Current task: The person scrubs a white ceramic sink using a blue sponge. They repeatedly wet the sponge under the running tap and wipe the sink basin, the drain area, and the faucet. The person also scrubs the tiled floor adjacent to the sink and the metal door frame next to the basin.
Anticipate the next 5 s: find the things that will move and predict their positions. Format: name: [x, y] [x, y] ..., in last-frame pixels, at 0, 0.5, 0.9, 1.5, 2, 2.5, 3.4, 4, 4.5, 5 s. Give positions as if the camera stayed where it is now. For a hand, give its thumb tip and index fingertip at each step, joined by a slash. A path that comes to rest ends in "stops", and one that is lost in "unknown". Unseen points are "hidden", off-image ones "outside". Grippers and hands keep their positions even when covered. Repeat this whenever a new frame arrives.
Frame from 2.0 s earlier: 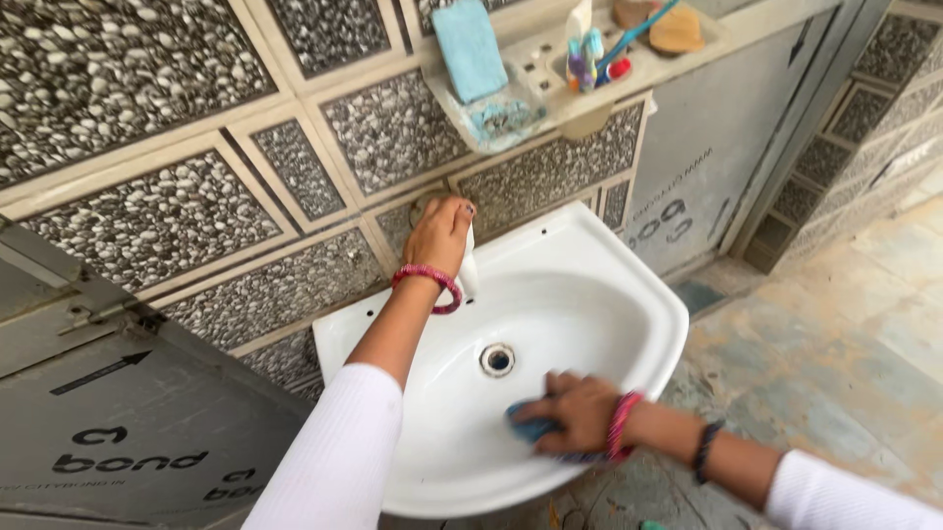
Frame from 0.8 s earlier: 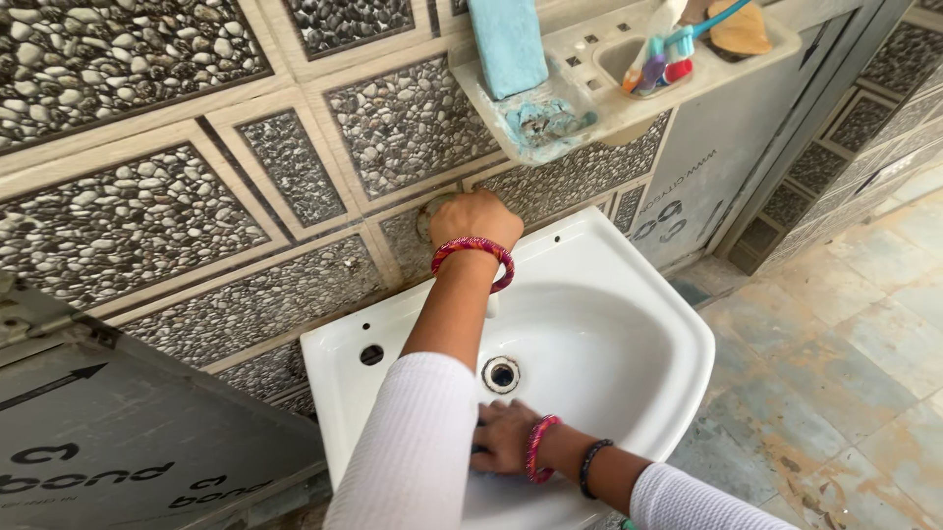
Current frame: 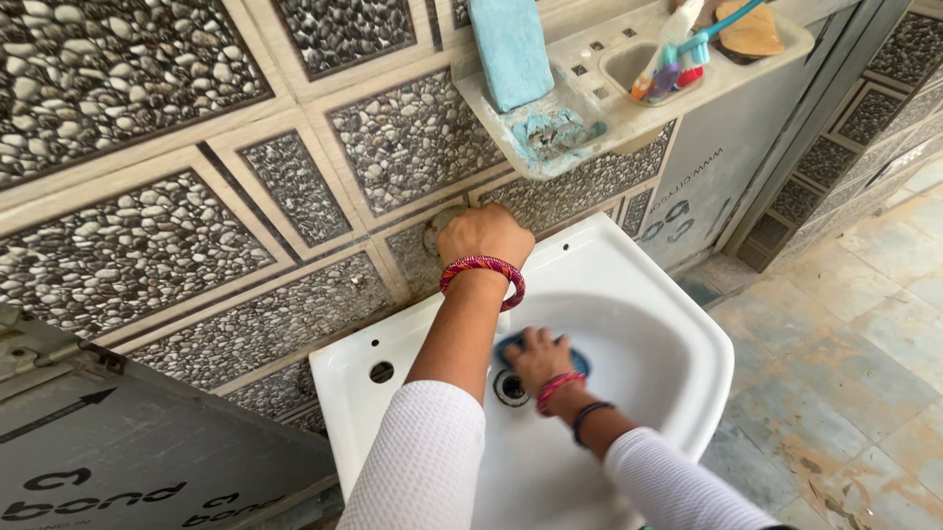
blue scrub brush: [539, 356] [516, 471] [589, 330] [602, 345] [612, 356] [487, 495] outside [356, 371] [376, 410] [437, 529]
left hand: [507, 229]/[502, 235] [506, 230]/[502, 235] [506, 233]/[502, 238] [508, 235]/[504, 239] [519, 235]/[508, 237] [421, 311]/[409, 291] [259, 454]/[247, 431] [258, 439]/[245, 419] [271, 434]/[267, 416] [275, 427]/[274, 409]
right hand: [526, 369]/[513, 352] [523, 499]/[486, 473] [598, 357]/[585, 357] [507, 373]/[494, 374] [614, 383]/[595, 368] [460, 513]/[460, 474] outside [362, 409]/[335, 381] [400, 441]/[363, 423] outside

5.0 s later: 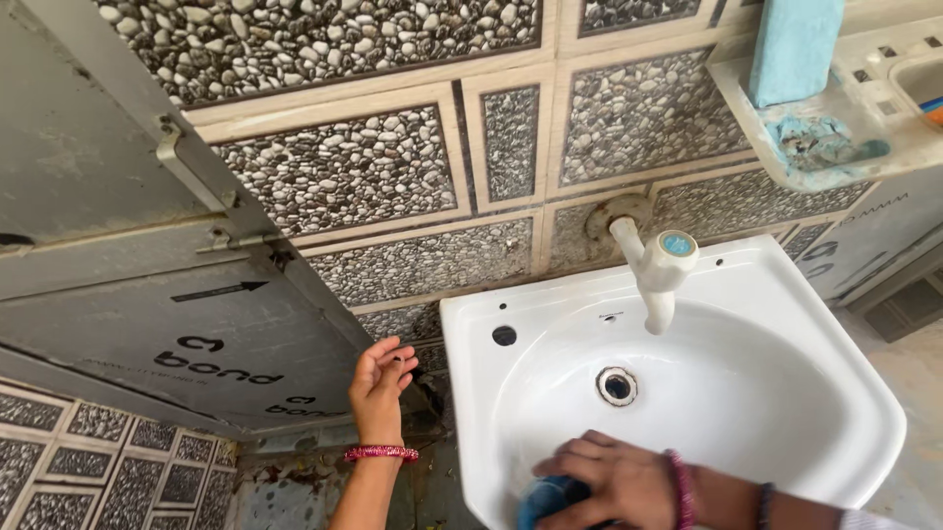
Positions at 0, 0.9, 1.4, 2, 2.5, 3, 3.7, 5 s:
blue scrub brush: [554, 505] [474, 305] [617, 274] [618, 299] [521, 433] [571, 345] [633, 371] [632, 395]
left hand: [396, 359]/[397, 342] [382, 378]/[384, 360] [395, 374]/[400, 356] [393, 396]/[401, 380] [400, 397]/[407, 381] [409, 399]/[418, 385] [395, 419]/[402, 403] [412, 416]/[421, 401]
right hand: outside [461, 335]/[451, 299] [613, 311]/[617, 275] [599, 330]/[620, 283] [539, 479]/[520, 419] [579, 377]/[580, 328] [622, 377]/[608, 339] [628, 428]/[598, 386]

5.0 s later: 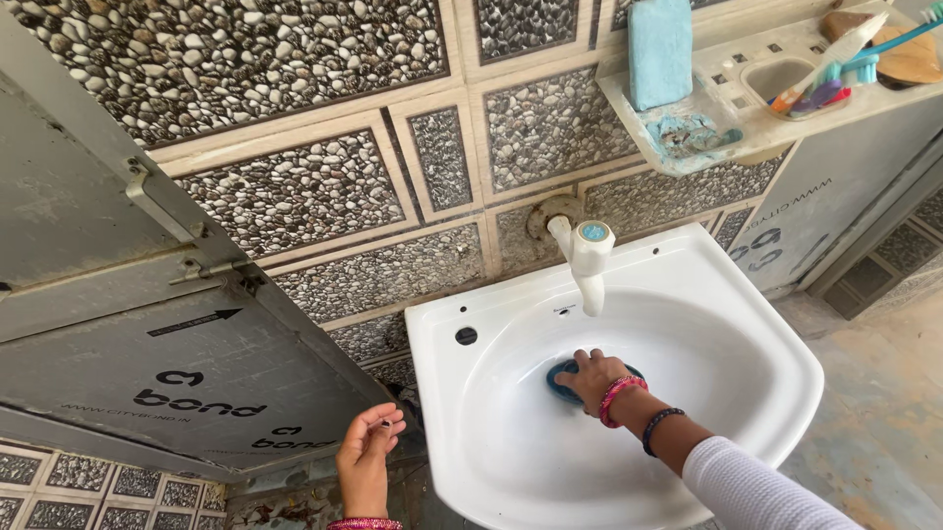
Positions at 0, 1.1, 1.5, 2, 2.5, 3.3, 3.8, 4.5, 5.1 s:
blue scrub brush: [589, 381] [507, 429] [633, 401] [580, 379] [527, 421] [574, 436] [604, 386] [645, 317] [594, 333]
left hand: [382, 422]/[390, 408] [516, 225]/[515, 203] [610, 217]/[581, 218] [625, 225]/[605, 237] [636, 238]/[612, 243] [616, 239]/[610, 227] [603, 225]/[599, 236] [610, 221]/[601, 234] [610, 220]/[604, 235]
right hand: [589, 412]/[559, 377] [527, 456]/[497, 416] [651, 429]/[612, 392] [580, 409]/[556, 376] [541, 439]/[507, 406] [595, 462]/[568, 423] [510, 414]/[506, 399] [617, 335]/[681, 301] [571, 330]/[607, 312]

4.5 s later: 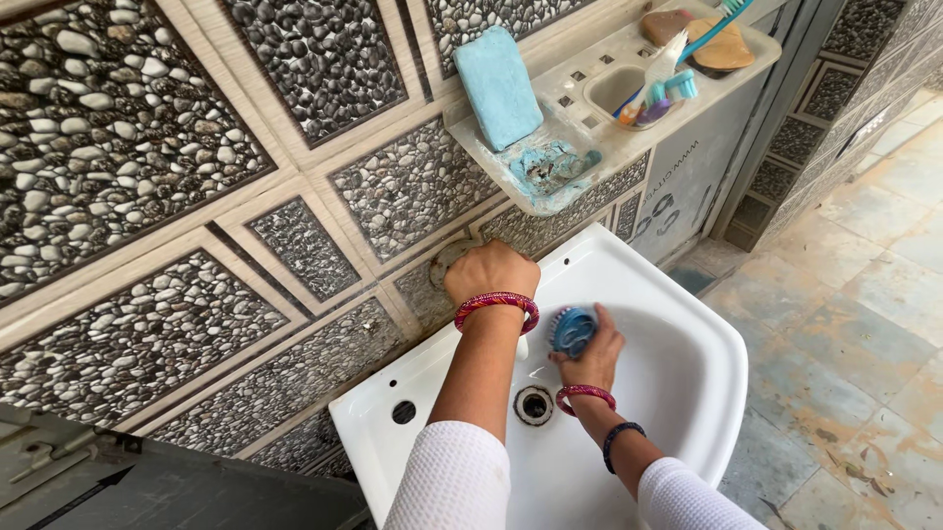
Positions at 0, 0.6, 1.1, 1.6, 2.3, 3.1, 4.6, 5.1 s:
blue scrub brush: [573, 333] [530, 364] [551, 402] [572, 441] [539, 380] [561, 501] [556, 507] [569, 448]
right hand: [553, 357]/[602, 309] [506, 367]/[536, 338] [482, 529]/[470, 505] [601, 465]/[548, 439] [538, 397]/[513, 399] [562, 485]/[555, 475] [548, 506]/[529, 473] [499, 464]/[483, 442]

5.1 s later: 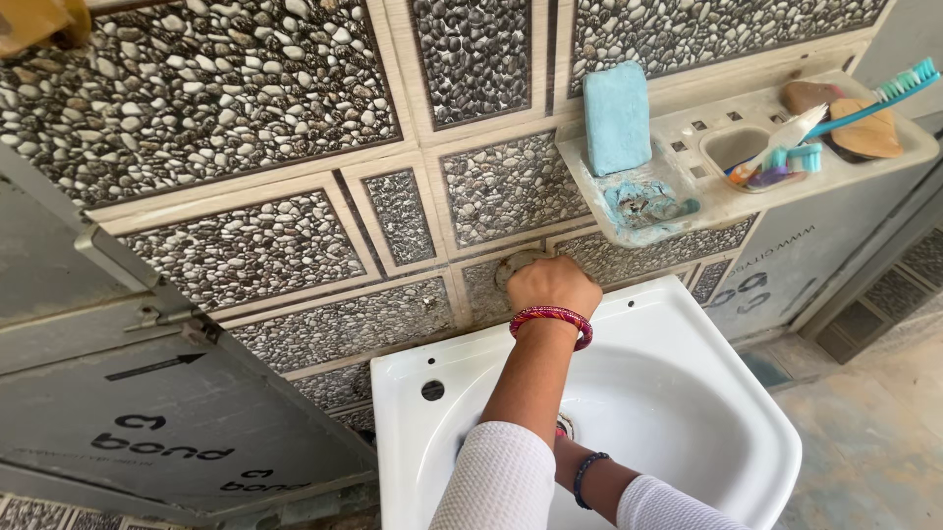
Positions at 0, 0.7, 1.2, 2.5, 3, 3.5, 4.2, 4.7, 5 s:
blue scrub brush: [581, 479] [621, 414] [575, 507] [566, 383] [560, 453] outside [562, 427] outside [580, 507]
left hand: [575, 282]/[571, 287] [582, 282]/[566, 288] [583, 276]/[567, 292] [589, 275]/[573, 293] stops
right hand: [509, 468]/[500, 443] [601, 419]/[580, 401] [563, 520]/[540, 479] [529, 378]/[577, 356] [478, 507]/[474, 486] outside/[512, 528] [528, 466]/[517, 427] outside/[557, 526] outside/[538, 492]

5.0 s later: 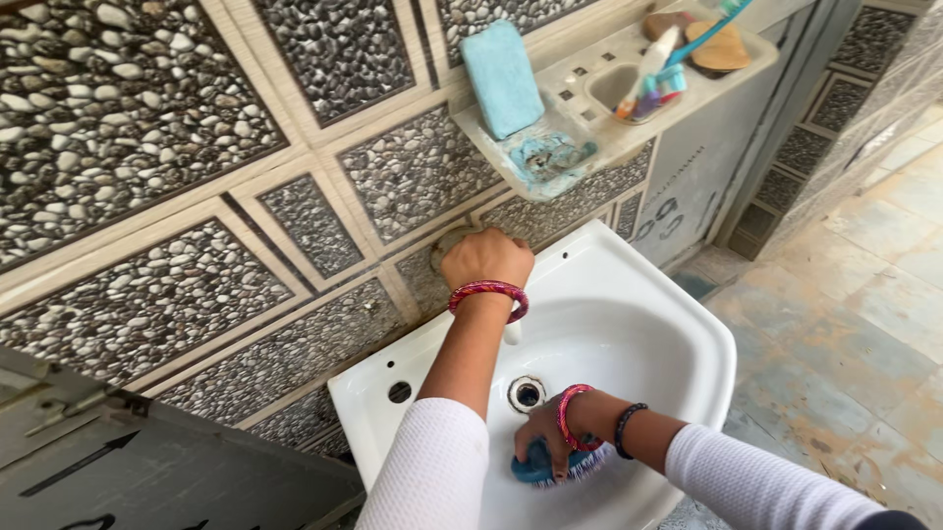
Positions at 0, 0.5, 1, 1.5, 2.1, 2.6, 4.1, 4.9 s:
blue scrub brush: [560, 459] [528, 392] [582, 465] [560, 390] [548, 442] hidden [537, 400] [556, 390]
left hand: [515, 240]/[501, 257] [513, 239]/[500, 260] [514, 240]/[500, 258] [517, 237]/[504, 255] [516, 237]/[502, 256] [516, 238]/[501, 259] [535, 257]/[528, 266] [477, 233]/[501, 258]
right hand: [562, 482]/[519, 459] [528, 426]/[490, 396] [590, 487]/[542, 468] [578, 417]/[528, 399] [563, 463]/[512, 433] [467, 470]/[457, 458] [539, 436]/[526, 383] [537, 321]/[527, 336]

